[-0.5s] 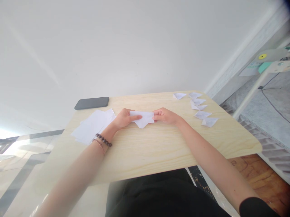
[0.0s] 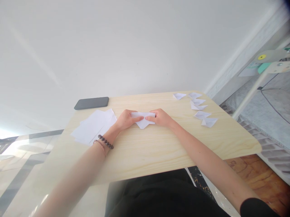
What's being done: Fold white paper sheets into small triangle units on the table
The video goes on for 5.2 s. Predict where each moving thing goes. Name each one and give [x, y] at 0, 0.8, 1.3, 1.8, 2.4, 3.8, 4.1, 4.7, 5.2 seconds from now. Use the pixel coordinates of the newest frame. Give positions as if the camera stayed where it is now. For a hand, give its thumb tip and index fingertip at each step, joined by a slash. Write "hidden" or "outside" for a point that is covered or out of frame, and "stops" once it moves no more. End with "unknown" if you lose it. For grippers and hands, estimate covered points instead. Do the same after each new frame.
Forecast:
white paper being folded: [143, 119] [143, 118] [144, 112] [144, 112] stops
left hand: [143, 118]/[141, 119] [142, 118]/[141, 117] [139, 112]/[140, 111] [138, 116]/[142, 115] [139, 116]/[141, 116] [138, 116]/[139, 114] [136, 116]/[142, 116] [134, 118]/[145, 118] [135, 118]/[145, 119]
right hand: [147, 119]/[151, 122] [149, 117]/[148, 118] [151, 111]/[148, 111] [152, 115]/[150, 116] [149, 114]/[146, 113] [150, 114]/[149, 113] [149, 114]/[149, 113] [147, 116]/[149, 112] [154, 116]/[150, 110]

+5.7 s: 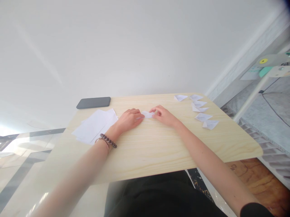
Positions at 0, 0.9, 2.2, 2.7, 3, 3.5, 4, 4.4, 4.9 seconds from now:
left hand: [142, 119]/[145, 118] [143, 117]/[140, 118] [140, 116]/[142, 112] [142, 116]/[143, 117] [141, 115]/[141, 115] [140, 114]/[141, 115] [139, 114]/[140, 114] [141, 115]/[142, 116] [138, 113]/[140, 110]
right hand: [155, 116]/[150, 113] [146, 117]/[145, 116] [151, 114]/[150, 115] [150, 115]/[147, 117] [154, 113]/[147, 114] [151, 116]/[144, 113] [158, 110]/[155, 111] [148, 115]/[146, 116] [153, 113]/[151, 113]

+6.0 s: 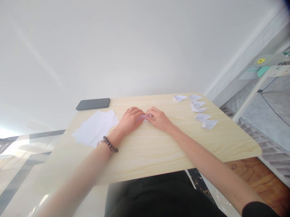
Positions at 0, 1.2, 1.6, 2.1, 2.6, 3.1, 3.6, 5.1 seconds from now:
white paper being folded: [144, 117] [142, 113] [144, 115] [144, 116] [144, 115] [144, 111] [143, 112] [134, 123]
left hand: [144, 119]/[146, 115] [143, 116]/[141, 113] [142, 116]/[144, 116] [142, 117]/[144, 116] [142, 117]/[144, 116] [138, 116]/[141, 114] [139, 114]/[140, 108] [140, 115]/[140, 119]
right hand: [147, 118]/[147, 118] [148, 115]/[144, 111] [148, 116]/[145, 117] [147, 117]/[145, 119] [147, 116]/[145, 118] [149, 112]/[147, 113] [150, 113]/[147, 110] [146, 119]/[142, 119]

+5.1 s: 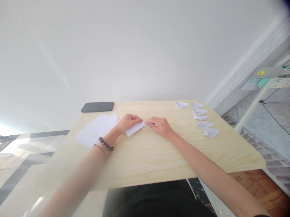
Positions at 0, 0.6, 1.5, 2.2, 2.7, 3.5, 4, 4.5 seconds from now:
white paper being folded: [137, 127] [141, 128] [141, 128] [141, 128] [141, 128] [141, 128] [147, 117] [148, 119]
left hand: [143, 120]/[142, 124] [146, 122]/[145, 125] [146, 122]/[146, 125] [146, 123]/[145, 126] [145, 122]/[145, 125] [145, 123]/[145, 125] [143, 119]/[141, 117] [143, 119]/[140, 117]
right hand: [149, 124]/[145, 124] [149, 124]/[148, 127] [149, 125]/[149, 127] [149, 125]/[150, 128] [149, 124]/[149, 128] [149, 125]/[149, 129] [155, 117]/[153, 116] [152, 122]/[152, 119]

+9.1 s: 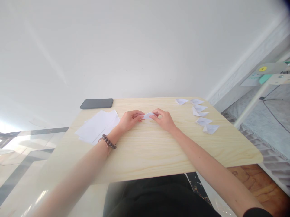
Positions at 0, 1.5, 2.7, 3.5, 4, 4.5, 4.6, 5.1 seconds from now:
left hand: [144, 116]/[145, 116] [145, 120]/[143, 119] [142, 116]/[141, 118] [143, 117]/[142, 124] [145, 118]/[141, 128] [145, 119]/[144, 127] [145, 118]/[144, 125] [147, 121]/[144, 113]
right hand: [151, 116]/[151, 116] [150, 117]/[150, 116] [153, 114]/[150, 116] [155, 112]/[154, 118] [153, 115]/[156, 122] [150, 117]/[153, 123] [151, 116]/[153, 122] [151, 118]/[149, 118]

